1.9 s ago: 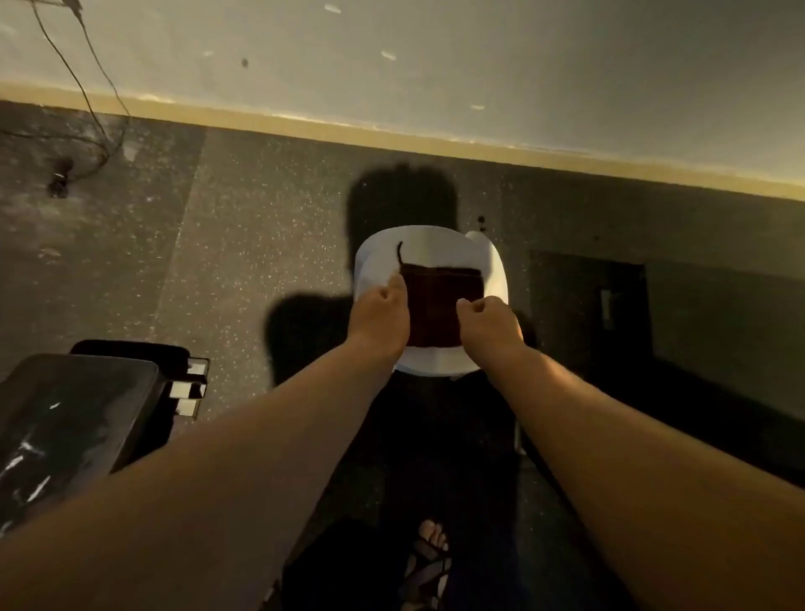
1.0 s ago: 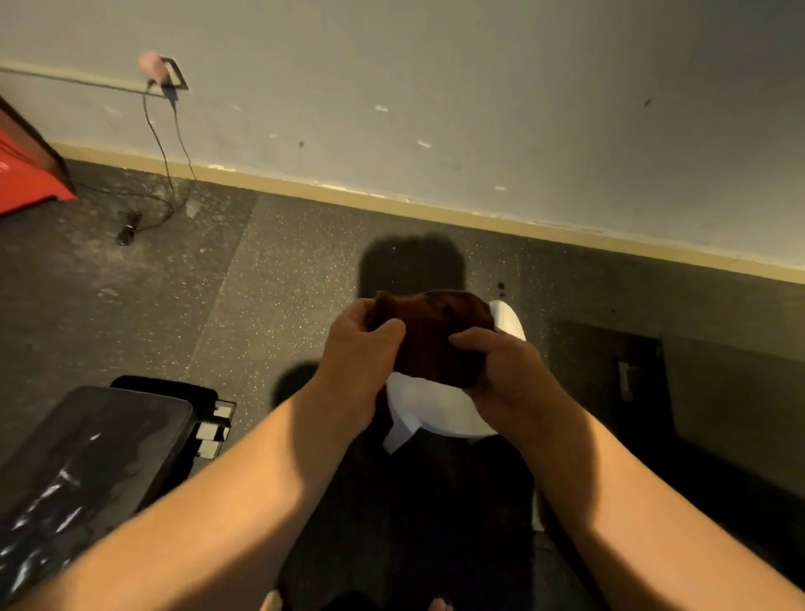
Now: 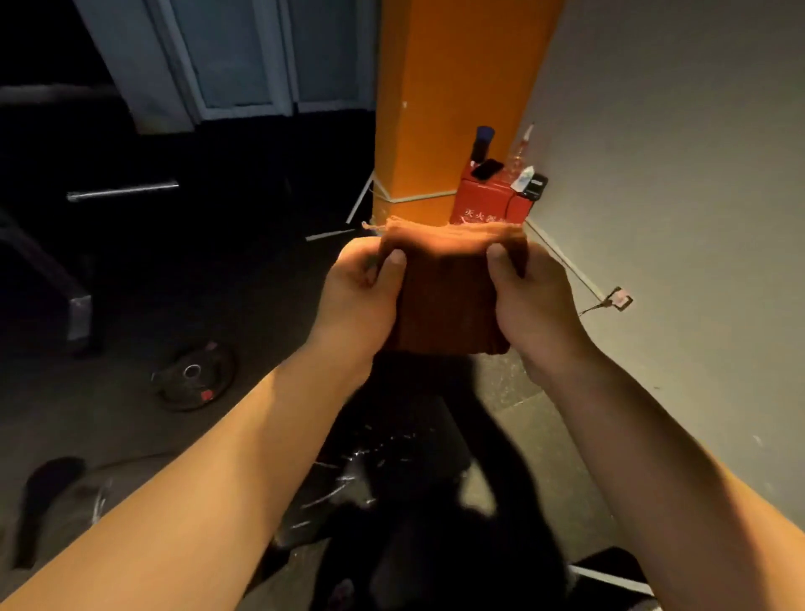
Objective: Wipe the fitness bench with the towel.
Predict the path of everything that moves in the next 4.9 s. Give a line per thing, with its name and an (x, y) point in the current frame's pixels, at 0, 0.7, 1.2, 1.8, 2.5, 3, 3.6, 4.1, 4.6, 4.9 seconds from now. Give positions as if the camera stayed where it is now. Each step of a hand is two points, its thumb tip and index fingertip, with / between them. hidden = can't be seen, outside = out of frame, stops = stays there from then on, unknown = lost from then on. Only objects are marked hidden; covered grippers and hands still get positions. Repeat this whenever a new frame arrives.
orange towel: (448, 287) (303, 404) (309, 484) (298, 490) (299, 480) (294, 475) (285, 450) (288, 472) (293, 490) (286, 462)
left hand: (398, 251)/(404, 243) (262, 404)/(255, 399) (291, 481)/(279, 483) (274, 486)/(282, 480) (272, 472)/(265, 458) (267, 501)/(269, 493) (260, 498)/(255, 483) (261, 503)/(255, 489) (264, 492)/(263, 483) (264, 488)/(267, 477)
right hand: (496, 239)/(484, 245) (327, 364)/(322, 366) (304, 456)/(315, 454) (298, 465)/(302, 455) (312, 456)/(308, 447) (278, 493)/(271, 469) (268, 459)/(260, 441) (272, 487)/(264, 467) (283, 508)/(272, 485) (267, 478)/(260, 456)

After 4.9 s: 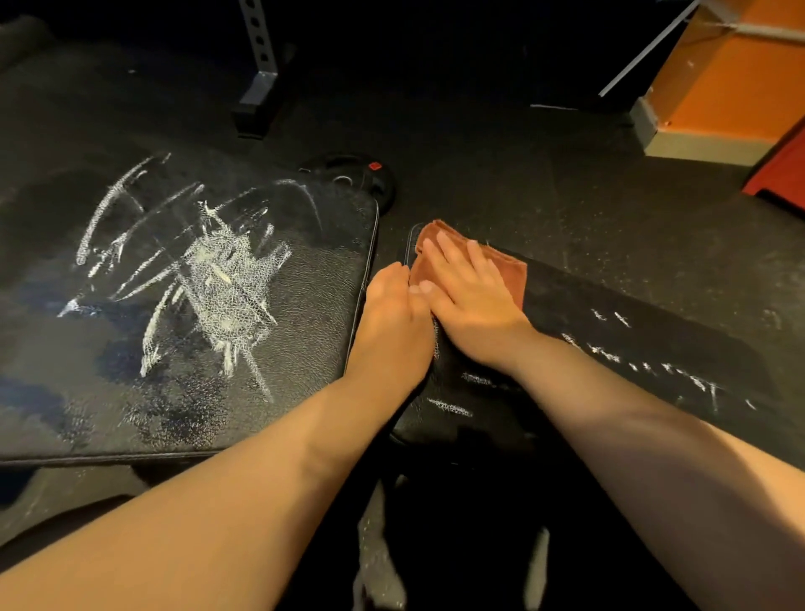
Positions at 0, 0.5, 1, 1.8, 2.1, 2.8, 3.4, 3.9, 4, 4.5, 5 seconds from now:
orange towel: (469, 272) (461, 270) (463, 274) (477, 350) (484, 336) (507, 357) (538, 363) (518, 365) (511, 386) (510, 385) (514, 371)
left hand: (417, 285)/(421, 282) (406, 290)/(410, 275) (419, 291)/(418, 254) (432, 330)/(426, 292) (435, 324)/(430, 289) (432, 330)/(423, 298) (427, 332)/(424, 301) (444, 344)/(434, 302) (452, 349)/(437, 304) (454, 366)/(438, 322) (456, 383)/(445, 335)
right hand: (423, 281)/(424, 239) (428, 290)/(417, 248) (444, 290)/(432, 245) (439, 375)/(437, 315) (439, 347)/(441, 296) (483, 372)/(489, 317) (501, 354)/(510, 327) (479, 367)/(500, 319) (463, 400)/(463, 345) (460, 395)/(460, 339) (479, 383)/(477, 328)

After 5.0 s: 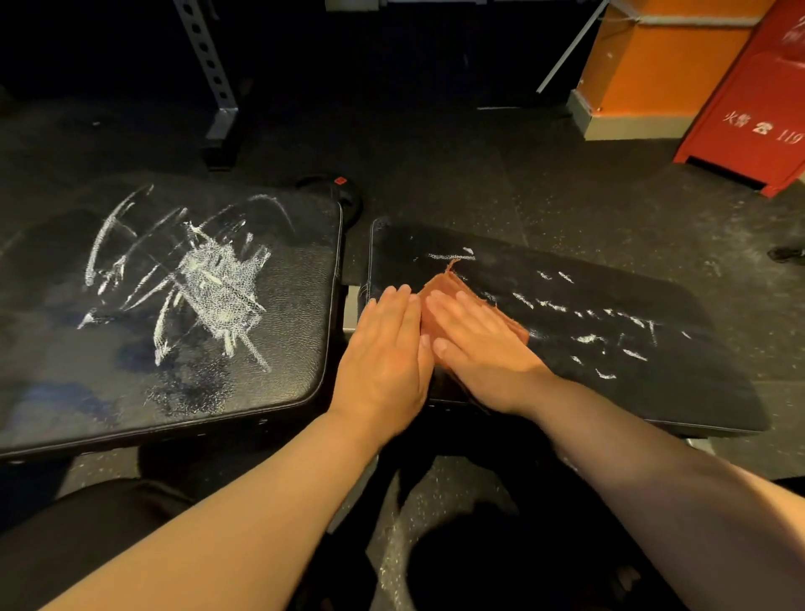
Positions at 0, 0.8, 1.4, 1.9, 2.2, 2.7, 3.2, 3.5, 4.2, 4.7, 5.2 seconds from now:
orange towel: (470, 322) (460, 338) (472, 324) (481, 299) (468, 305) (468, 295) (484, 284) (458, 283) (454, 286) (457, 286) (462, 290)
left hand: (422, 336)/(410, 301) (408, 322)/(393, 287) (412, 311)/(398, 278) (410, 295)/(402, 271) (410, 282)/(409, 250) (418, 289)/(417, 257) (410, 276)/(405, 245) (414, 278)/(411, 245) (413, 281)/(409, 248) (415, 271)/(411, 237) (410, 275)/(404, 241)
right hand: (443, 336)/(436, 293) (420, 347)/(410, 314) (452, 336)/(440, 296) (465, 297)/(466, 272) (444, 322)/(439, 276) (444, 308)/(434, 268) (463, 284)/(458, 257) (432, 286)/(426, 251) (417, 288)/(416, 254) (422, 292)/(419, 256) (442, 299)/(435, 257)

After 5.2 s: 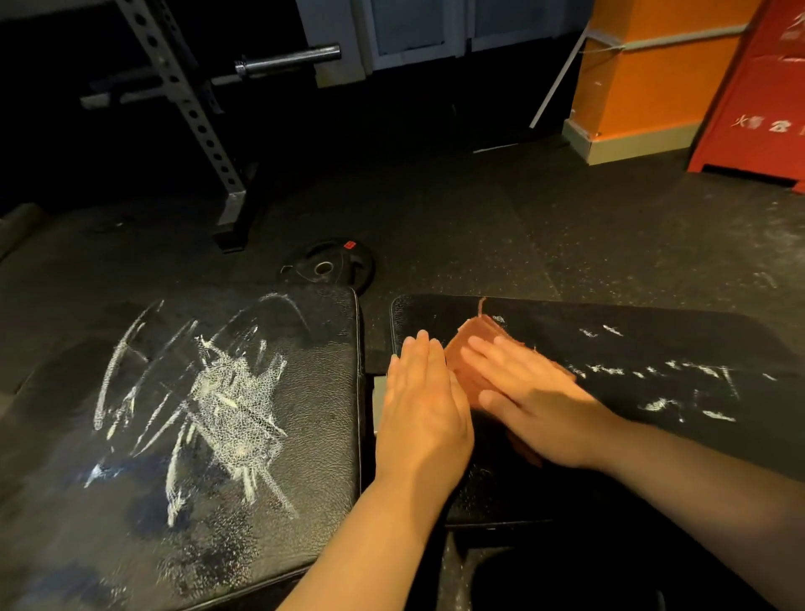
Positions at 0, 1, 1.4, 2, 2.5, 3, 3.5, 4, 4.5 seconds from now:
orange towel: (503, 375) (488, 332) (488, 343) (493, 352) (489, 358) (499, 367) (493, 369) (478, 348) (499, 347)
right hand: (482, 389)/(466, 341) (468, 342)/(456, 305) (467, 348)/(455, 313) (457, 349)/(467, 308) (454, 369)/(451, 325) (472, 381)/(462, 332) (467, 383)/(447, 345) (462, 360)/(438, 320) (484, 352)/(470, 315)

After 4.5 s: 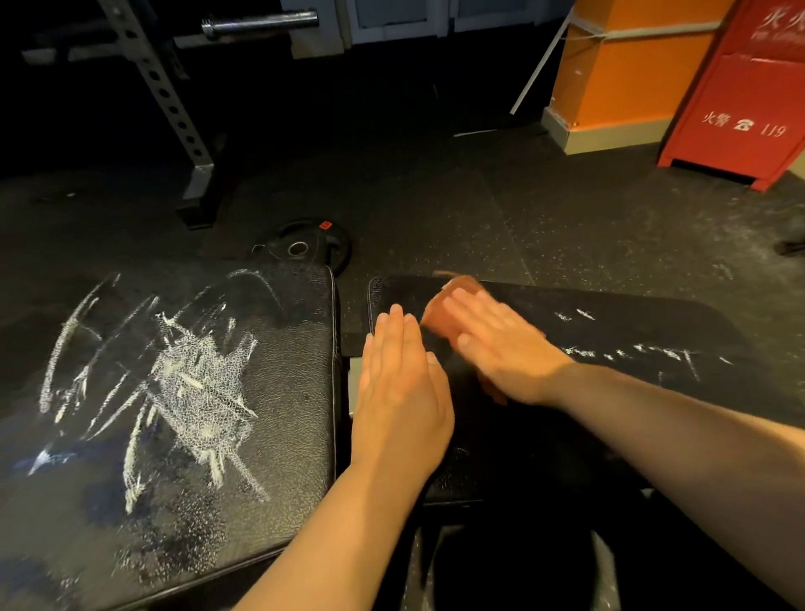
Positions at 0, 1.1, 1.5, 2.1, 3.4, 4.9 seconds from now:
orange towel: (477, 330) (506, 386) (514, 400) (512, 424) (475, 432) (406, 299)
left hand: (425, 357)/(406, 316) (441, 386)/(428, 349) (434, 402)/(424, 355) (419, 443)/(431, 388) (419, 406)/(406, 363) (412, 349)/(382, 312)
right hand: (462, 334)/(449, 297) (470, 407)/(450, 364) (487, 408)/(469, 373) (499, 440)/(473, 396) (452, 445)/(430, 383) (379, 296)/(371, 275)

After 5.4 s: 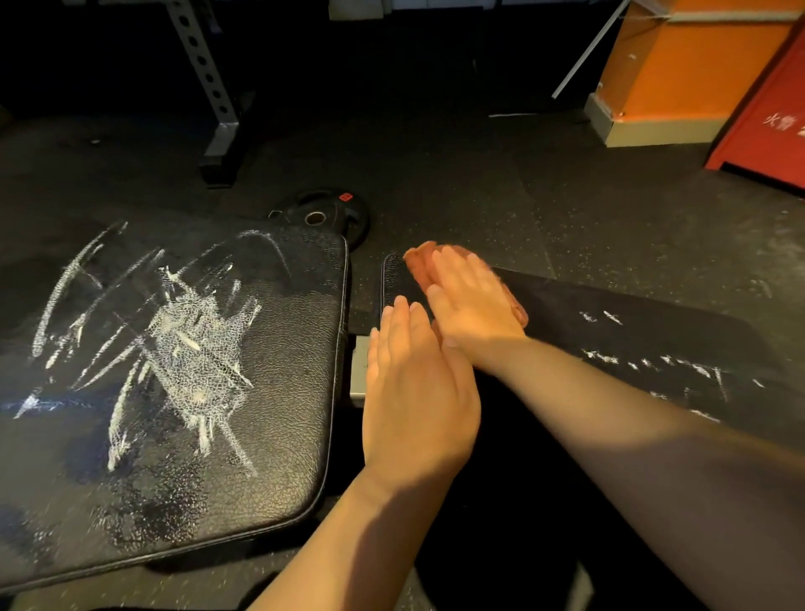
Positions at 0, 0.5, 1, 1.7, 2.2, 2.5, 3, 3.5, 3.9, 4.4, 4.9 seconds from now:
orange towel: (462, 290) (495, 323) (518, 381) (571, 390) (558, 410) (587, 386) (559, 362) (526, 335) (503, 311) (509, 329) (560, 397)
left hand: (446, 338)/(417, 299) (465, 347)/(439, 306) (473, 354)/(454, 314) (472, 398)/(464, 352) (478, 400)/(470, 358) (474, 396)/(473, 355) (462, 387)/(477, 359) (468, 367)/(468, 327) (469, 360)/(474, 336) (467, 350)/(469, 325) (478, 368)/(478, 353)
right hand: (429, 312)/(430, 278) (467, 333)/(455, 295) (482, 395)/(464, 339) (537, 402)/(530, 383) (534, 424)/(523, 366) (565, 379)/(546, 368) (528, 356)/(528, 327) (500, 326)/(504, 286) (474, 318)/(470, 289) (493, 336)/(487, 287) (552, 404)/(535, 349)

